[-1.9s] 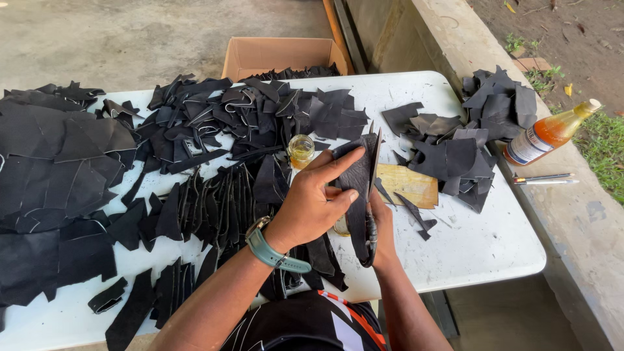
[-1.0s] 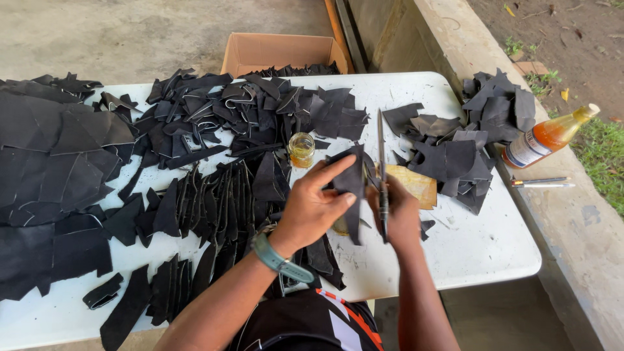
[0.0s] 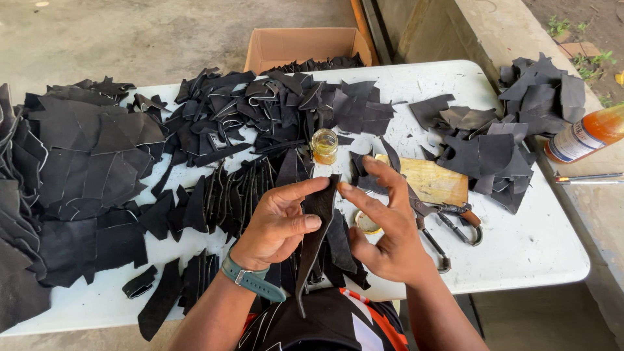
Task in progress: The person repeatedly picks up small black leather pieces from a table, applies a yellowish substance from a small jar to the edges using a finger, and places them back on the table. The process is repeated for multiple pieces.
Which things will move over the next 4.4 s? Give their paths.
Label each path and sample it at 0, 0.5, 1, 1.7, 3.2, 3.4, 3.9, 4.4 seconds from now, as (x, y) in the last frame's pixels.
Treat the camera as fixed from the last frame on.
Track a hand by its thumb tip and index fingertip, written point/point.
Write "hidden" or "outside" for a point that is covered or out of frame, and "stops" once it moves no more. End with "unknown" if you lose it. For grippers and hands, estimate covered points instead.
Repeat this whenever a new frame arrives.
long curved black leather piece: (315, 229) (309, 227) (303, 231) (299, 226) (268, 213) (279, 203) (280, 201) (277, 198)
left hand: (315, 222)/(324, 186) (305, 223)/(316, 185) (294, 228)/(310, 187) (298, 212)/(303, 174) (262, 198)/(260, 169) (275, 193)/(275, 162) (275, 192)/(276, 161) (270, 186)/(269, 165)
right hand: (358, 232)/(344, 192) (359, 226)/(335, 200) (342, 217)/(334, 173) (341, 229)/(319, 206) (344, 171)/(321, 155) (339, 223)/(311, 188) (321, 241)/(288, 214) (322, 249)/(305, 209)

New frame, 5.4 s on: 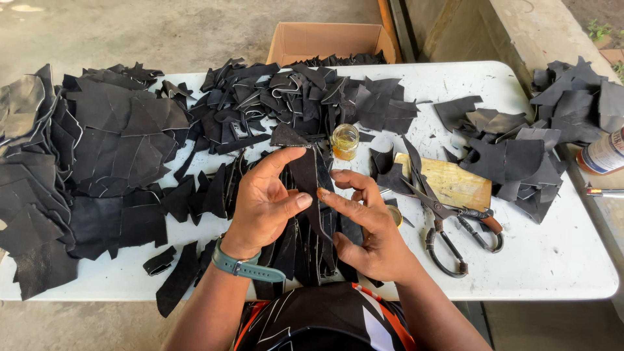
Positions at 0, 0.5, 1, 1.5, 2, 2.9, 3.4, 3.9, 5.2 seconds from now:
long curved black leather piece: (306, 178) (296, 164) (282, 162) (283, 147) (289, 150) (304, 173) (307, 174) (311, 185) (277, 177)
left hand: (307, 197)/(302, 152) (298, 184)/(289, 149) (287, 189)/(284, 160) (296, 187)/(285, 142) (290, 193)/(286, 137) (295, 211)/(301, 151) (296, 197)/(303, 157) (300, 219)/(313, 167) (278, 185)/(275, 169)
right hand: (342, 242)/(324, 197) (348, 205)/(338, 185) (355, 151)/(349, 139) (336, 224)/(303, 167) (322, 249)/(309, 207) (324, 274)/(304, 235) (344, 282)/(322, 248) (339, 223)/(332, 177) (347, 262)/(327, 232)

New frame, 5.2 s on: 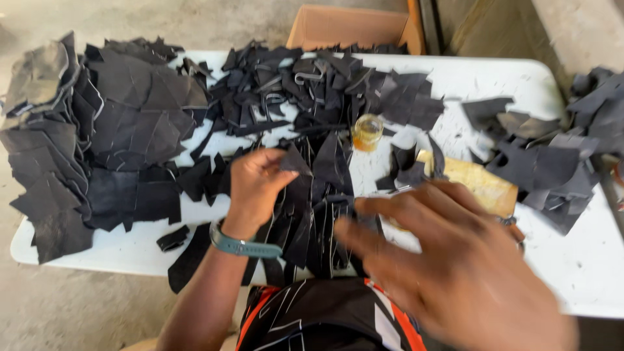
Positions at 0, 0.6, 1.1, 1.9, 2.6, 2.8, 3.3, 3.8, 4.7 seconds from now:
long curved black leather piece: (295, 162) (258, 127) (307, 108) hidden hidden hidden hidden hidden hidden
short black leather piece: hidden hidden hidden (314, 73) (307, 42) (302, 66) (315, 118) (356, 129) (337, 170)
left hand: (296, 170)/(294, 153) (237, 128)/(232, 120) (298, 124)/(299, 114) (325, 112)/(321, 95) (287, 44)/(280, 37) (278, 66)/(274, 55) (304, 114)/(291, 87) (342, 142)/(341, 130) (331, 172)/(339, 143)
right hand: (372, 254)/(353, 221) (412, 264)/(383, 215) (439, 213)/(431, 171) (364, 149)/(363, 128) (370, 165)/(367, 146) (371, 163)/(365, 141) (394, 167)/(385, 143) (382, 137)/(414, 85) (392, 199)/(370, 155)

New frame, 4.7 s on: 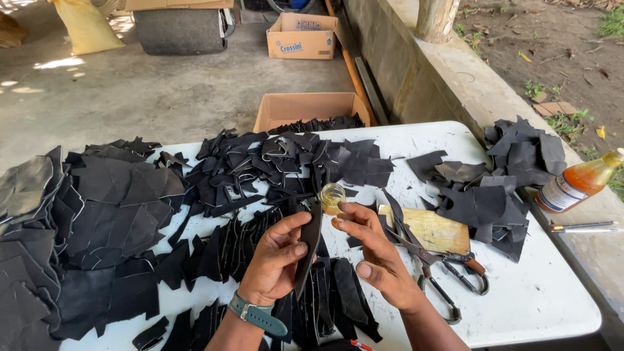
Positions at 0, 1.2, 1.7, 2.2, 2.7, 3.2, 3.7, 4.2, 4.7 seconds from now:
short black leather piece: (309, 244) (302, 244) (305, 230) (302, 224) (296, 225) (299, 227) (299, 242) (303, 254) (297, 242)
left hand: (303, 247)/(308, 217) (298, 241)/(303, 217) (300, 250)/(306, 203) (297, 245)/(301, 197) (304, 245)/(294, 203) (299, 248)/(294, 203) (291, 266)/(298, 217) (291, 272)/(303, 228) (291, 250)/(292, 212)
right hand: (360, 270)/(336, 228) (323, 289)/(314, 248) (321, 294)/(310, 259) (321, 314)/(310, 272) (339, 295)/(323, 265) (335, 298)/(310, 272) (334, 261)/(311, 239) (337, 255)/(322, 218) (334, 293)/(311, 272)

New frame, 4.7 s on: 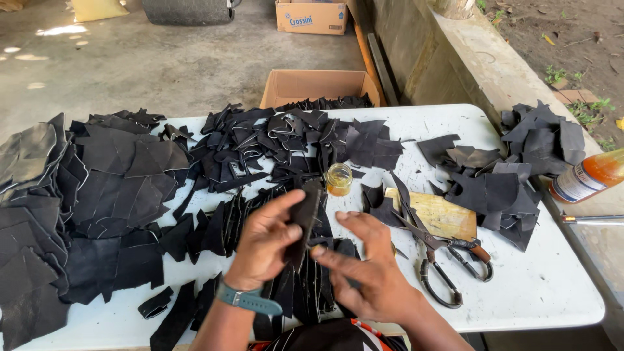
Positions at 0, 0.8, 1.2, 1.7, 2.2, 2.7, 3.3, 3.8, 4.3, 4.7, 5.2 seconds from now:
short black leather piece: (304, 222) (279, 269) (280, 279) (280, 279) (280, 279) (280, 279) hidden hidden hidden hidden hidden
tapered black leather piece: hidden hidden hidden (291, 139) (289, 129) (291, 137) (330, 209) (316, 234) (316, 236) (315, 238) (298, 219)
left hand: (299, 230)/(301, 192) (261, 275)/(267, 283) (259, 229)/(264, 222) (294, 160)/(295, 158) (283, 139)/(278, 132) (298, 152)/(288, 122) (329, 214)/(333, 188) (317, 221)/(327, 187) (315, 223)/(325, 189) (316, 226)/(326, 193) (297, 218)/(299, 193)
right hand: (340, 274)/(319, 252) (372, 240)/(372, 210) (372, 206)/(368, 178) (350, 192)/(338, 170) (355, 201)/(337, 184) (356, 176)/(379, 130) (350, 193)/(371, 133) (365, 242)/(350, 195) (357, 240)/(346, 197) (346, 236)/(345, 196) (356, 186)/(351, 168)

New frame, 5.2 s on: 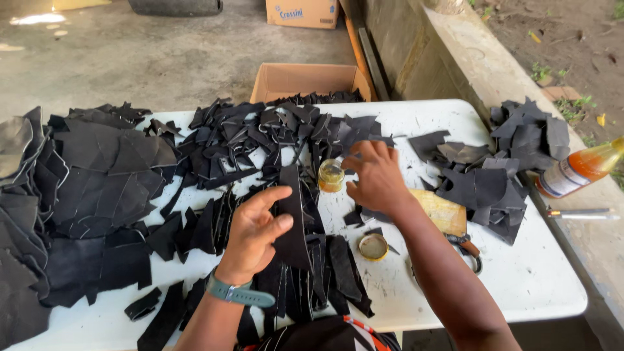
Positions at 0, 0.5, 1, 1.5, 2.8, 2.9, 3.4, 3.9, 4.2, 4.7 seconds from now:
tapered black leather piece: (292, 219) (277, 219) (287, 217) (285, 201) (277, 187) (285, 189) (288, 190) (303, 203) (301, 213) (303, 233)
left hand: (290, 218)/(292, 192) (276, 218)/(278, 184) (284, 218)/(288, 185) (285, 222)/(281, 186) (287, 225)/(281, 192) (293, 229)/(287, 191) (301, 230)/(295, 191) (292, 230)/(297, 195) (290, 241)/(298, 198) (287, 260)/(302, 206)
right hand: (350, 185)/(345, 166) (323, 198)/(323, 172) (313, 268)/(297, 224) (321, 264)/(310, 206) (338, 269)/(322, 242) (335, 272)/(320, 248) (334, 268)/(318, 210) (332, 253)/(308, 223) (339, 233)/(312, 206) (345, 209)/(333, 161)

